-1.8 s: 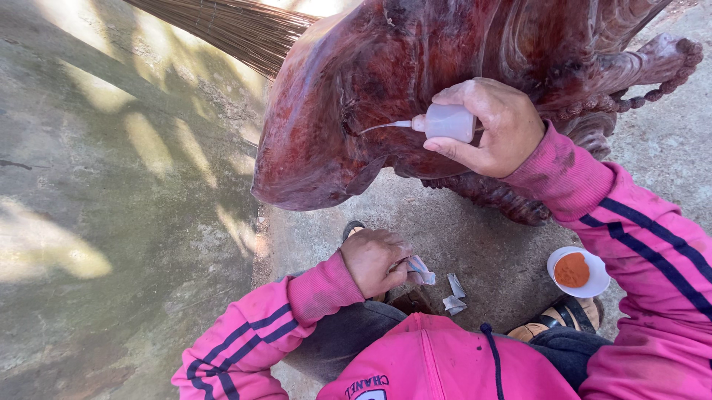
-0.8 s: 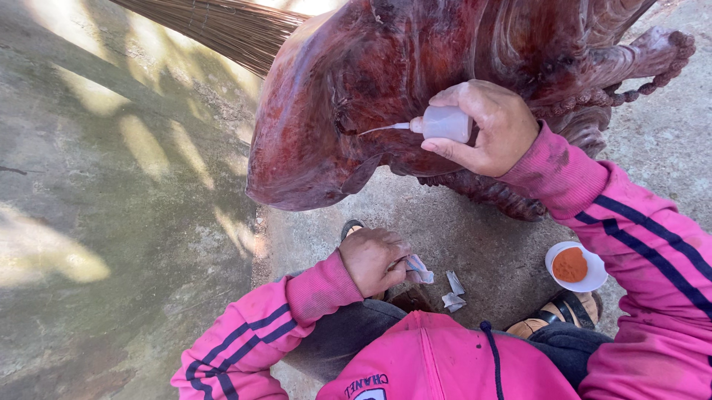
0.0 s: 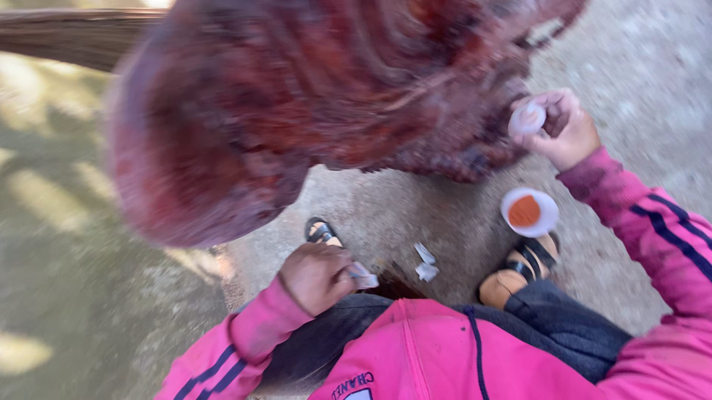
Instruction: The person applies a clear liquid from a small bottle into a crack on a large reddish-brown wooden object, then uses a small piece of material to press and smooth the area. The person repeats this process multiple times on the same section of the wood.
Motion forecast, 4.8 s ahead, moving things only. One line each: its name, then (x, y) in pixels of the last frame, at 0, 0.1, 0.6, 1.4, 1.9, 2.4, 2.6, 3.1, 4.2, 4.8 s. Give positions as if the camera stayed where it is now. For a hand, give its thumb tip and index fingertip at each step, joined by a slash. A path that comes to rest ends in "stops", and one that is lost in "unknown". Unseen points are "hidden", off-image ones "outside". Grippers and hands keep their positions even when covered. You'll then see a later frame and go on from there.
small plastic glue bottle: (527, 120) (570, 121) (557, 179) stops
worn brownish sandpaper piece: (363, 277) (358, 277) (360, 268) (356, 275) (355, 277) (344, 275) (343, 273) (350, 271) (339, 262) (319, 237)
folded blue-white sandpaper piece: (424, 253) (424, 253) (424, 253) (420, 233) (325, 162) (284, 148) (264, 138) (248, 145) (308, 160) (385, 182)
left hand: (346, 276)/(343, 269) (343, 276)/(341, 271) (343, 270)/(339, 265) (343, 276)/(338, 273) (348, 280)/(337, 276) (335, 283)/(327, 275) (333, 281)/(326, 273) (349, 283)/(326, 279) (343, 271)/(319, 269) (306, 244)/(306, 217)
right hand: (520, 136)/(537, 102) (548, 138)/(576, 112) (561, 189)/(587, 174) (416, 250)/(407, 246) (334, 177)/(336, 165) (294, 168)/(274, 153) (282, 171)/(257, 155) (267, 167)/(251, 164) (328, 180)/(313, 176) (381, 213)/(385, 211)

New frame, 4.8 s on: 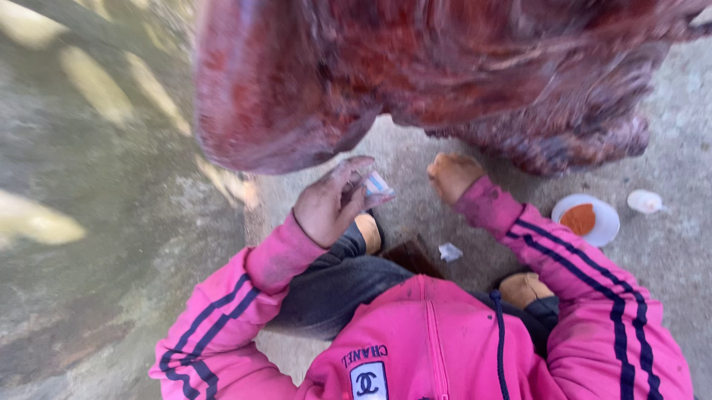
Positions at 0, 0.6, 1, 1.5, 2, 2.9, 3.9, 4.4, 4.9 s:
worn brownish sandpaper piece: (377, 186) (390, 200) (394, 204) (386, 210) (384, 222) (373, 224) (378, 224) (377, 231) (382, 232)
folded blue-white sandpaper piece: (458, 146) (495, 176) stops
left hand: (361, 189)/(370, 161) (374, 207)/(384, 181) (377, 206)/(388, 184) (371, 212)/(383, 188) (373, 220)/(383, 205) (363, 223)/(373, 205) (367, 221)/(378, 206) (372, 234)/(379, 215) (372, 230)/(381, 217)
right hand: (433, 183)/(437, 182) (601, 227)/(600, 222) (563, 229)/(563, 225) (556, 227)/(556, 226) (358, 80)/(361, 74) (375, 108)/(352, 79) (373, 115)/(341, 83) (410, 165)/(420, 161) (471, 224)/(467, 217)

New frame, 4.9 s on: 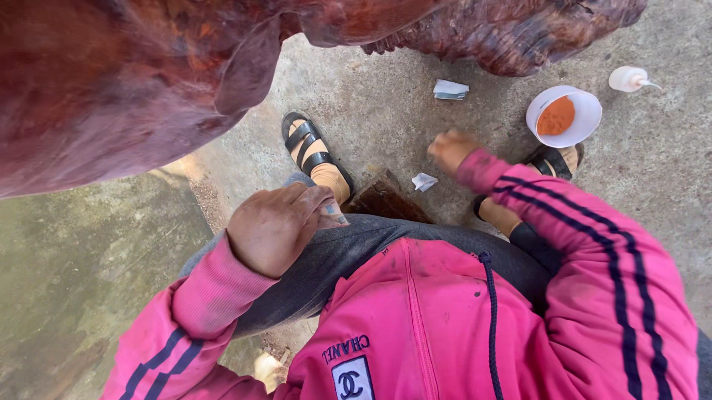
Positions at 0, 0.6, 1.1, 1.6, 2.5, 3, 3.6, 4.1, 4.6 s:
worn brownish sandpaper piece: (330, 214) (333, 176) (350, 148) (276, 53) (254, 62) (275, 73) (269, 70) (255, 53) (255, 61)
left hand: (318, 215)/(324, 197) (317, 184)/(306, 170) (319, 177)/(313, 162) (115, 193)/(30, 202) (69, 140)/outside (96, 138)/outside (98, 135)/outside (99, 139)/outside (96, 135)/outside
right hand: (440, 162)/(435, 155) (368, 179)/(360, 152) (330, 156)/(330, 124) (281, 47)/(255, 22) (260, 54)/(238, 31) (253, 48)/(230, 25) (256, 55)/(226, 24) (266, 47)/(237, 22) (253, 50)/(233, 24)

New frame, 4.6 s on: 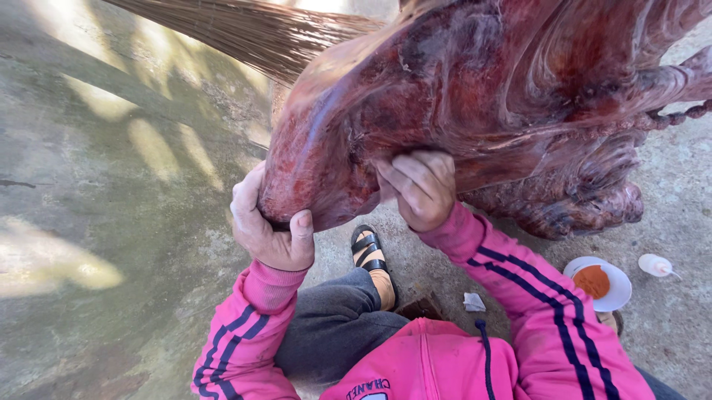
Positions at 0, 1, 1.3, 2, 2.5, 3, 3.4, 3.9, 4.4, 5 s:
worn brownish sandpaper piece: (385, 184) (359, 199) (384, 190) (407, 192) (385, 206) (381, 206) (386, 182) (386, 191) (373, 179) (413, 179)
right hand: (383, 177)/(383, 165) (367, 191)/(365, 183) (378, 184)/(382, 178) (391, 180)/(389, 170) (380, 202)/(381, 189) (374, 210)/(375, 192) (392, 180)/(384, 166) (373, 171)/(376, 164) (377, 174)/(375, 165) (401, 161)/(403, 151)

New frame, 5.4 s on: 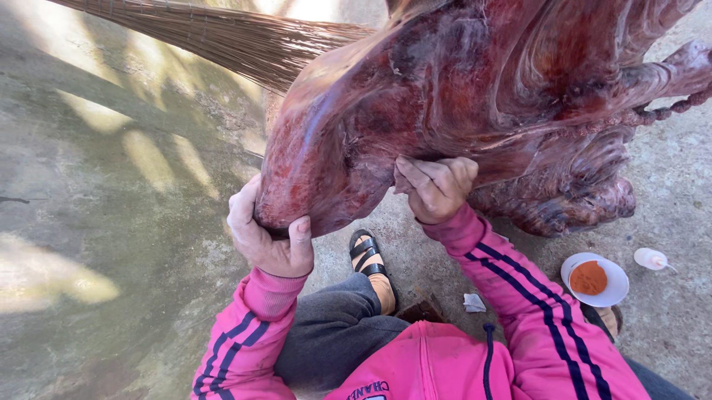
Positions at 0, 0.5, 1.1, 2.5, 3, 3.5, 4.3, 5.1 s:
worn brownish sandpaper piece: (402, 180) (390, 171) (359, 166) (388, 173) (396, 176) (405, 178) (468, 180) (475, 168)
left hand: (307, 215)/(253, 181) (303, 217)/(251, 182) (300, 215)/(246, 181) (296, 216)/(239, 181) (295, 218)/(237, 183) (297, 214)/(240, 182) (398, 209)/(364, 175) (416, 207)/(436, 174)
right hand: (388, 167)/(392, 153) (387, 157)/(384, 149) (372, 160)/(367, 153) (397, 166)/(392, 159) (405, 175)/(401, 165) (413, 175)/(409, 168) (462, 173)/(465, 168) (470, 172)/(485, 162)

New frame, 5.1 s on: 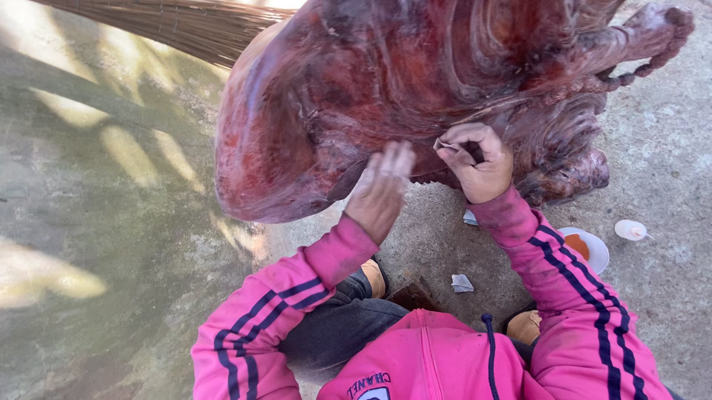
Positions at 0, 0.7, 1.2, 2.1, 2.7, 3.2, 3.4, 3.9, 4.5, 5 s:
worn brownish sandpaper piece: (447, 146) (404, 145) (420, 145) (419, 144) (398, 144) (389, 146) (381, 147) (403, 154) (398, 167) (379, 165)
left hand: (395, 190)/(412, 156) (379, 197)/(391, 161) (376, 198)/(389, 161) (378, 201)/(388, 163) (378, 202)/(389, 168) (381, 214)/(391, 186) (386, 223)/(401, 197) (385, 242)/(403, 218) (383, 256)/(397, 228) (383, 257)/(390, 236)
right hand: (442, 150)/(456, 140) (393, 147)/(409, 129) (408, 137)/(423, 128) (403, 136)/(421, 133) (386, 139)/(401, 130) (382, 147)/(399, 137) (376, 149)/(391, 142) (393, 159)/(412, 167) (382, 158)/(391, 156) (379, 166)/(387, 166)

